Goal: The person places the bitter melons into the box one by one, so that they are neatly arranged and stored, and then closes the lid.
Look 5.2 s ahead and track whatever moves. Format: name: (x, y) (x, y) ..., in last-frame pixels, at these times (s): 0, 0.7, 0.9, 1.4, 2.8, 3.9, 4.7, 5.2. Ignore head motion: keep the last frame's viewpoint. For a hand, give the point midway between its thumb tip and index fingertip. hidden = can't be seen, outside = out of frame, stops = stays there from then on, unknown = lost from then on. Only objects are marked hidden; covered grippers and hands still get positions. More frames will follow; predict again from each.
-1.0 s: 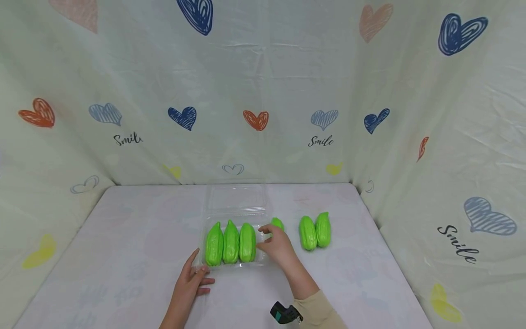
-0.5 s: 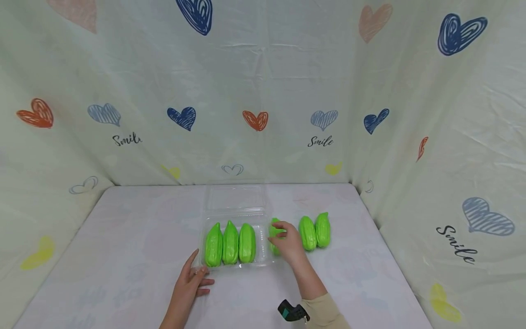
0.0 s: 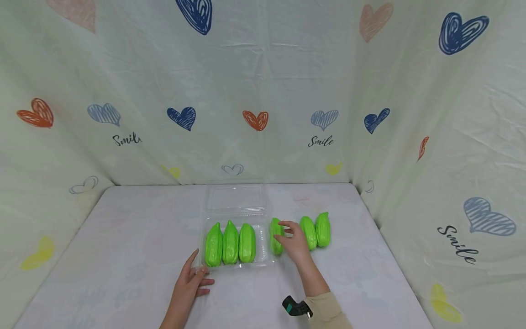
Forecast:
green bitter melon: (276, 237) (276, 236) (276, 236) (276, 236) (281, 228) (265, 236) (264, 239) (262, 240)
right hand: (274, 232) (275, 232) (275, 232) (274, 234) (280, 226) (263, 235) (259, 236) (258, 237)

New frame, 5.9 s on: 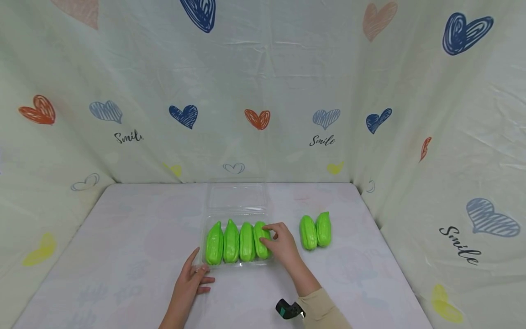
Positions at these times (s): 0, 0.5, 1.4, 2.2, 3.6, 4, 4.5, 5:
right hand: (258, 236) (258, 236) (257, 240) (259, 242) (274, 232) (288, 230) (299, 230) (308, 229)

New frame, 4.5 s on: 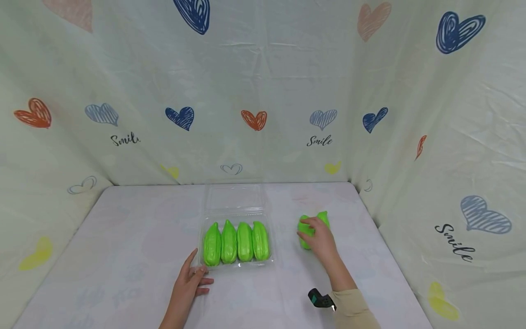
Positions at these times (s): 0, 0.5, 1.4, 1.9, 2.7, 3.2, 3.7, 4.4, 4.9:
green bitter melon with a pointed tip: (322, 228) (322, 228) (322, 229) (322, 229) (321, 229) (322, 226) (314, 221) (289, 225) (274, 230)
right hand: (297, 230) (306, 229) (318, 228) (319, 230) (320, 230) (321, 226) (314, 222) (288, 228) (272, 233)

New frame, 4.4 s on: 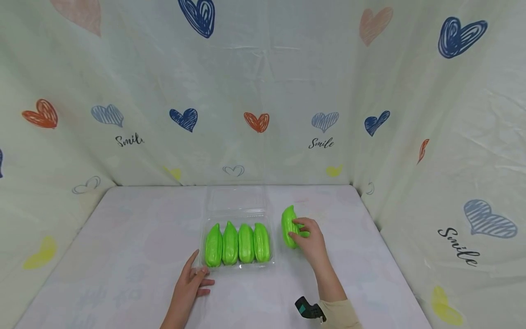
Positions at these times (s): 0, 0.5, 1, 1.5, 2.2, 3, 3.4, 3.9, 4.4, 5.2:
green bitter melon with a pointed tip: (290, 227) (275, 231) (259, 236) (246, 237) (231, 240) (227, 240) stops
right hand: (289, 230) (274, 235) (257, 240) (243, 241) (228, 241) (222, 240) (219, 241) (217, 243) (218, 243) (246, 231)

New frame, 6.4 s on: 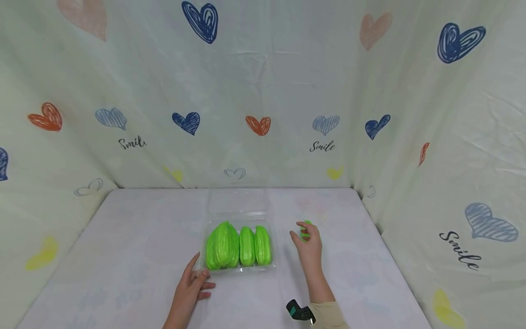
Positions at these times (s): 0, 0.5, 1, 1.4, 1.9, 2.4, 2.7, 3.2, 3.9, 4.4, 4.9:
green bitter melon: (307, 235) (310, 236) (309, 237) (309, 237) (308, 236) (308, 235) (303, 235) (293, 234) (277, 232) (266, 236) (259, 238)
right hand: (292, 230) (302, 233) (305, 237) (304, 240) (303, 240) (304, 239) (300, 237) (290, 235) (276, 235) (264, 236) (255, 237)

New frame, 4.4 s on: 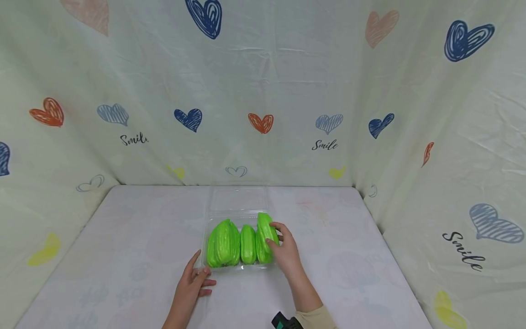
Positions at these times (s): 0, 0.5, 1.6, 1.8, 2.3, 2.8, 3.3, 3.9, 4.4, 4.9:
green bitter melon: (267, 234) (260, 236) (257, 237) (257, 237) (256, 238) stops
right hand: (265, 234) (256, 235) (250, 240) (249, 240) (247, 244) (244, 245) (243, 245) (244, 242) (250, 232) (260, 221)

